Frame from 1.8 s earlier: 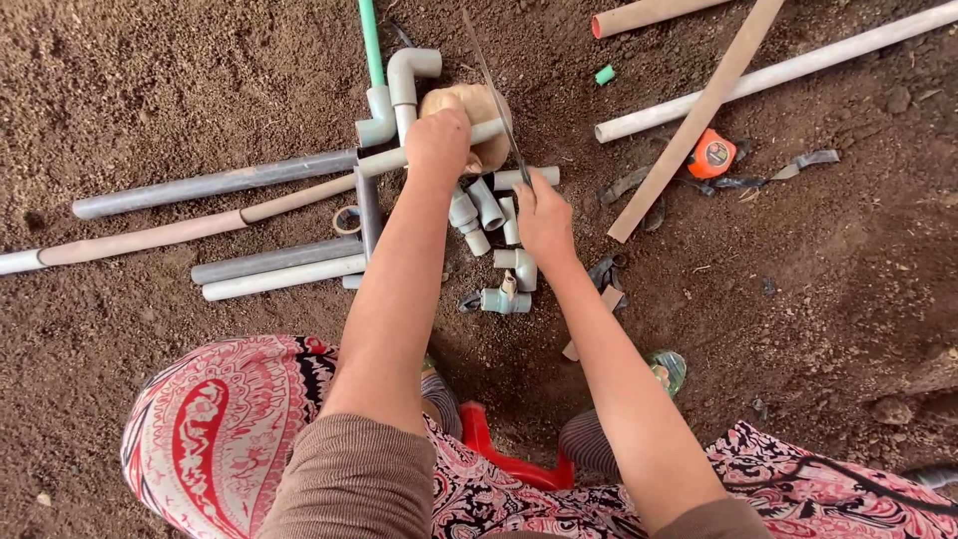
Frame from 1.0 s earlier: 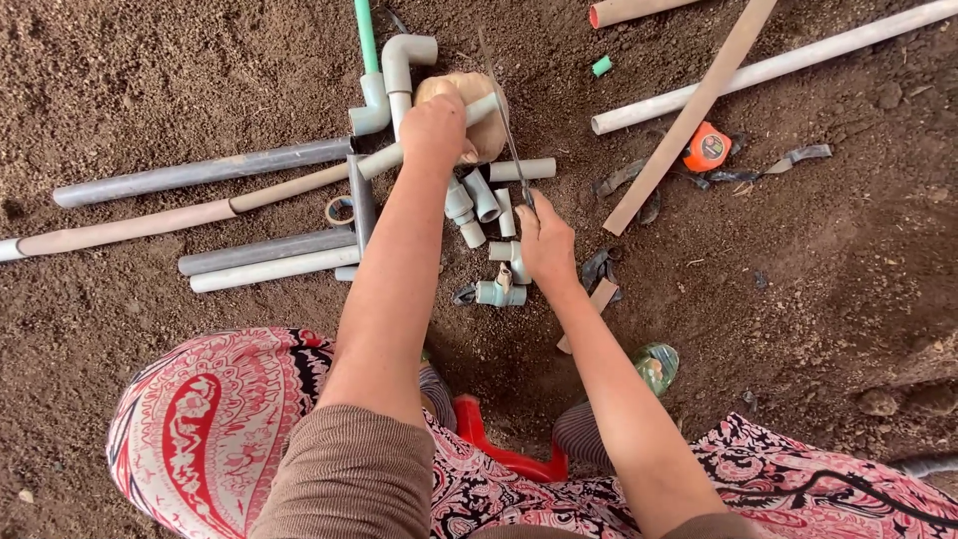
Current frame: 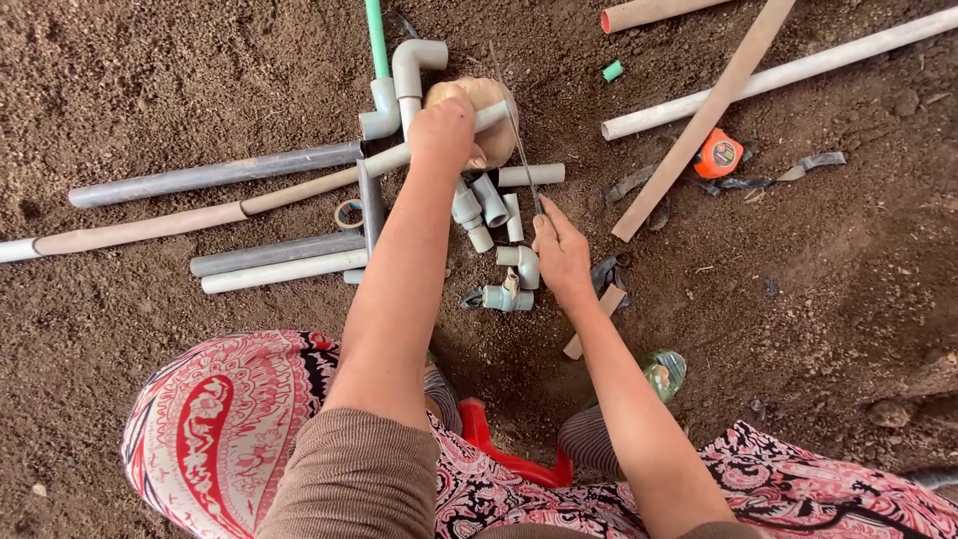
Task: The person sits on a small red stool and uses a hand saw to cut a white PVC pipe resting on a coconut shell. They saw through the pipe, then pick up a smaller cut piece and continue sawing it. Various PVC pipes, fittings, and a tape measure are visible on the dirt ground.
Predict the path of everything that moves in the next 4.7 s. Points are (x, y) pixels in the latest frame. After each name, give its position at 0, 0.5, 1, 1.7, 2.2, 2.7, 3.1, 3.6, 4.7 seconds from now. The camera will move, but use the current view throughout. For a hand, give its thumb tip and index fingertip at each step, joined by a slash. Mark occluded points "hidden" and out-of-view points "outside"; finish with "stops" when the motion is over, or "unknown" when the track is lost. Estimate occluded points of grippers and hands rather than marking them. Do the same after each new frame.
thin hand saw with dark handle: (518, 142) (502, 87) (521, 141) (498, 93) (516, 132) (509, 98) (522, 151) (503, 88) (505, 94)
left hand: (485, 157)/(447, 98) (476, 154)/(453, 119) (491, 158)/(460, 92) (503, 157)/(455, 66) stops
right hand: (540, 220)/(541, 197) (526, 162)/(530, 146) (540, 216)/(544, 197) (527, 177)/(523, 154) (540, 210)/(539, 189) (526, 171)/(528, 152) (541, 230)/(544, 209) (521, 156)/(523, 139) (526, 168)/(526, 152)

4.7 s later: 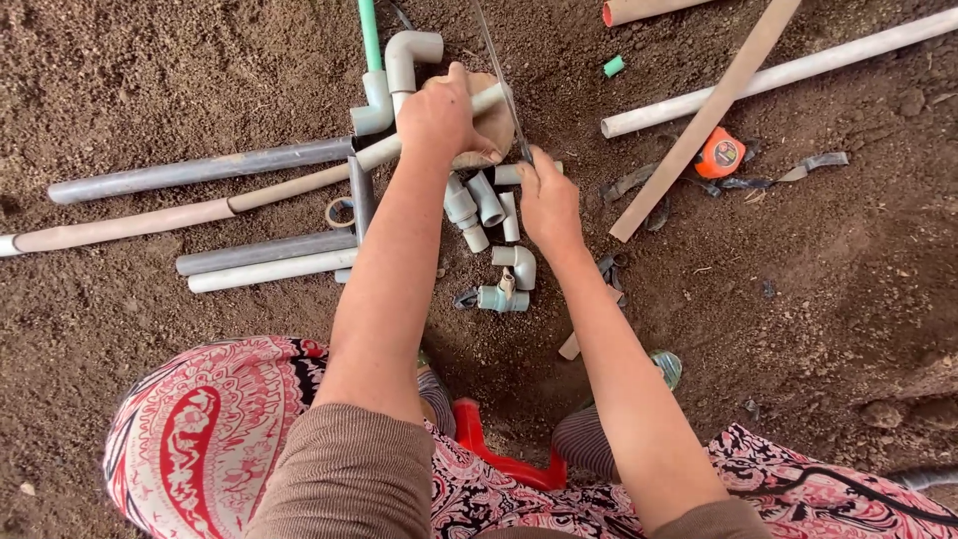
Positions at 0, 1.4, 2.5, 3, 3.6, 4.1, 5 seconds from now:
short white-grey PVC pipe: (431, 127) (428, 114) outside (641, 50) outside (614, 46) (625, 47)
thin hand saw with dark handle: (504, 90) (528, 127) (821, 38) (867, 39) (813, 37) outside (856, 30)
left hand: (503, 156)/(452, 66) (506, 102)/(459, 73) outside outside outside (758, 1)/outside (797, 3)/(726, 6)
right hand: (525, 167)/(525, 150) (556, 207)/(550, 195) (829, 234)/(859, 163) (814, 197)/(865, 126) (801, 198)/(823, 127) (813, 188)/(849, 104) (817, 198)/(848, 117)

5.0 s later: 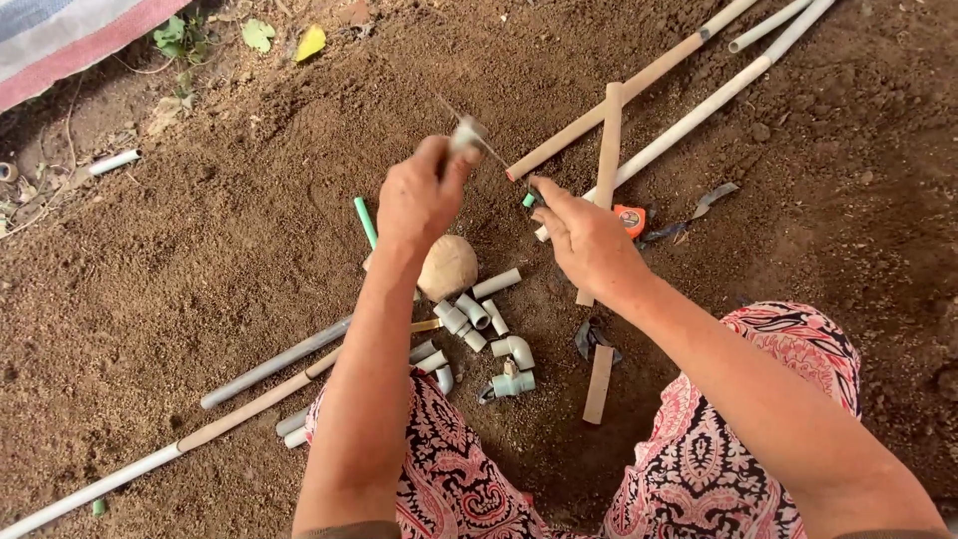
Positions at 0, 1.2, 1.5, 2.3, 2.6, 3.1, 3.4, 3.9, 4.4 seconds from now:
short white-grey PVC pipe: (421, 195) (415, 225) (433, 288) (389, 296) (376, 290) (370, 260) (385, 264) (331, 265) (369, 262)
thin hand saw with dark handle: (491, 151) (514, 205) (515, 200) (474, 215) (468, 265) (461, 229) (448, 199) (426, 231) (442, 207)
left hand: (474, 151)/(465, 161) (462, 189)/(446, 204) (518, 238)/(492, 233) (473, 243)/(434, 229) (427, 255)/(410, 256) (426, 230)/(415, 240) (441, 229)/(425, 228) (381, 202)/(374, 209) (428, 211)/(405, 208)
right hand: (539, 217)/(525, 179) (596, 286)/(579, 238) (587, 292)/(575, 242) (543, 299)/(525, 253) (535, 328)/(517, 288) (528, 298)/(509, 262) (515, 272)/(500, 233) (508, 290)/(491, 258) (512, 277)/(497, 246)

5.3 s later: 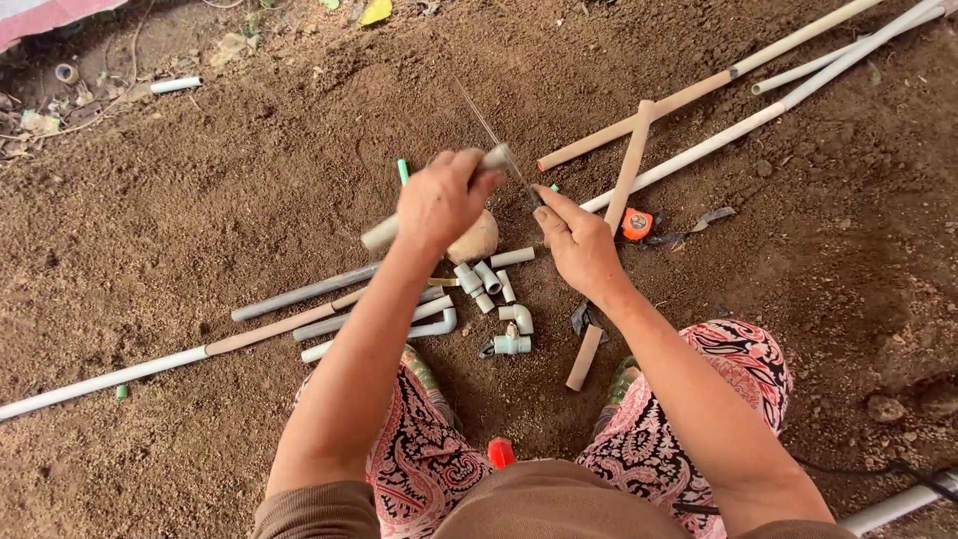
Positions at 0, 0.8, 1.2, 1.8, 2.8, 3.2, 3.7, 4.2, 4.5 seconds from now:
short white-grey PVC pipe: (436, 198) (427, 196) (423, 190) (433, 198) (417, 186) (423, 187) (431, 195) (453, 209) (421, 192)
left hand: (497, 176)/(480, 165) (481, 173)/(467, 163) (480, 170)/(467, 157) (489, 176)/(477, 159) (476, 170)/(461, 152) (479, 163)/(463, 146) (484, 180)/(472, 159) (506, 190)/(498, 170) (479, 176)/(469, 159)

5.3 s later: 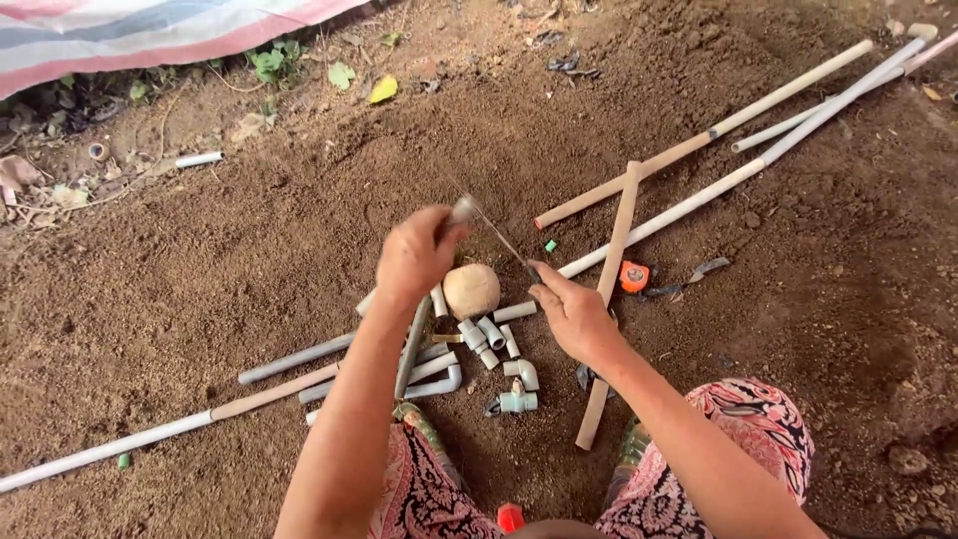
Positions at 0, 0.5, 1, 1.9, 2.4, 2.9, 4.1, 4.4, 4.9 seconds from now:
short white-grey PVC pipe: (416, 258) (448, 273) (447, 262) (417, 259) (422, 258) (451, 269) (440, 265) (425, 255) (444, 268)
thin hand saw with dark handle: (503, 240) (511, 227) (514, 217) (501, 236) (501, 233) (508, 214) (501, 217) (498, 227) (500, 216)
left hand: (472, 242)/(463, 229) (489, 258)/(486, 247) (496, 251)/(485, 234) (471, 241)/(461, 232) (473, 243)/(465, 233) (495, 257)/(487, 247) (493, 251)/(482, 241) (474, 236)/(460, 228) (486, 236)/(474, 248)

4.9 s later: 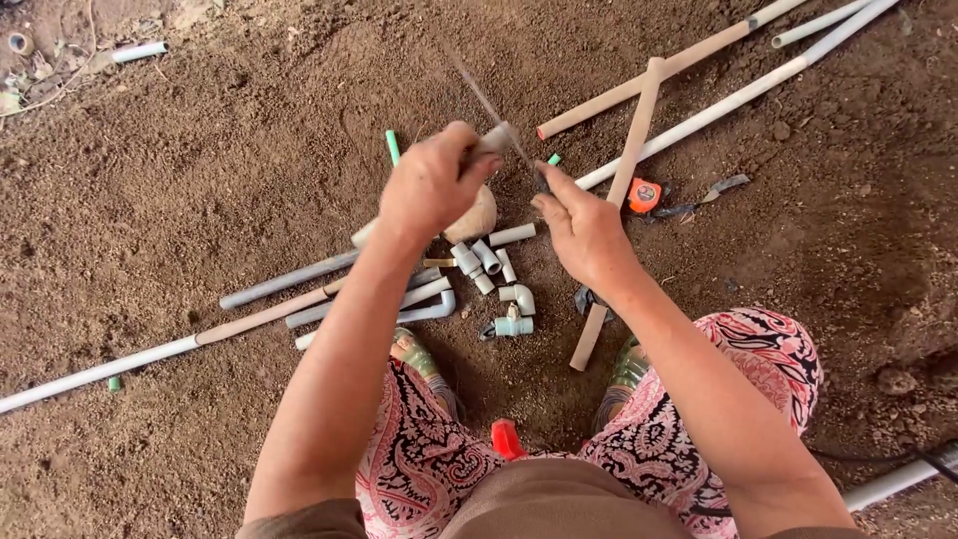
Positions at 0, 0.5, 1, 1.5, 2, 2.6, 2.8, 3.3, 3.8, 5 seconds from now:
short white-grey PVC pipe: (433, 187) (422, 178) (397, 169) (393, 159) (430, 190) (429, 183) (420, 184) (436, 194) (434, 188) (438, 194)
thin hand saw with dark handle: (500, 123) (504, 132) (496, 147) (492, 151) (500, 129) (500, 122) (499, 139) (501, 125) stops
left hand: (482, 149)/(469, 163) (472, 141)/(457, 152) (459, 131)/(441, 145) (450, 127)/(428, 138) (484, 167)/(469, 163) (486, 166)/(469, 152) (478, 164)/(462, 152) (492, 173)/(477, 167) (489, 170)/(476, 163) (498, 178)/(482, 162)

